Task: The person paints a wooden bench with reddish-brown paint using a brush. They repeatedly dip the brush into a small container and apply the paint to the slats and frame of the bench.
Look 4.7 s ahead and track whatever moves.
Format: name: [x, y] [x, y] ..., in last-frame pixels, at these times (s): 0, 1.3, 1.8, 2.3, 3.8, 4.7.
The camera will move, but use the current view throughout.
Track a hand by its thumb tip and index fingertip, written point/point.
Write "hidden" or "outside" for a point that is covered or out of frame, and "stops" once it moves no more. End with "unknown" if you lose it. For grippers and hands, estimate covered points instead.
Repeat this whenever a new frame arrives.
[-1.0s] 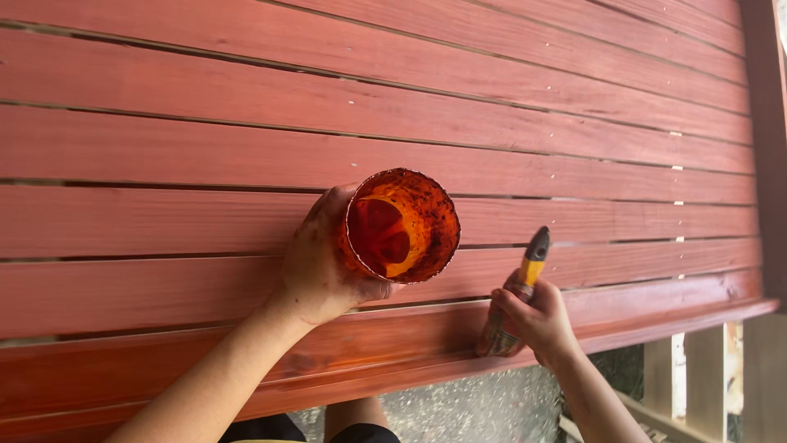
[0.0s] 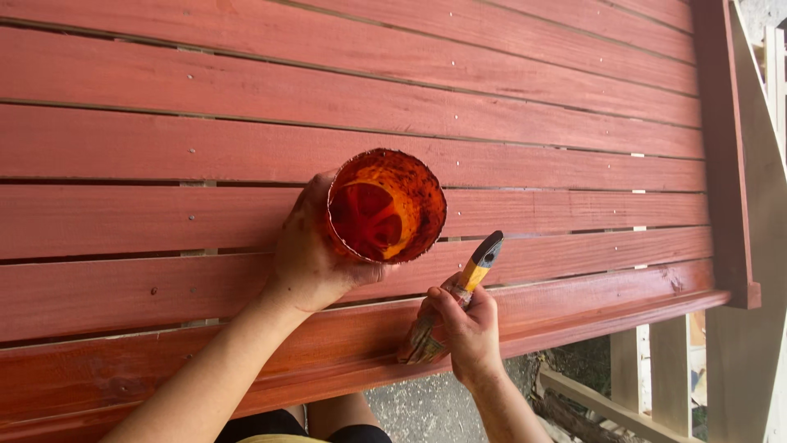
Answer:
cut plastic paint container: [384, 209] [603, 212] [636, 231] [589, 247] [13, 360] hidden
paintbrush with yellow and black handle: [453, 298] [665, 267] [674, 265] [665, 264] [66, 377] hidden
left hand: [401, 272]/[361, 176] [627, 258]/[574, 190] [655, 275]/[605, 204] [605, 301]/[559, 213] [120, 330]/outside unknown
right hand: [438, 289]/[441, 293] [648, 263]/[652, 266] [666, 262]/[677, 263] [659, 237]/[655, 248] [41, 439]/[6, 372] unknown

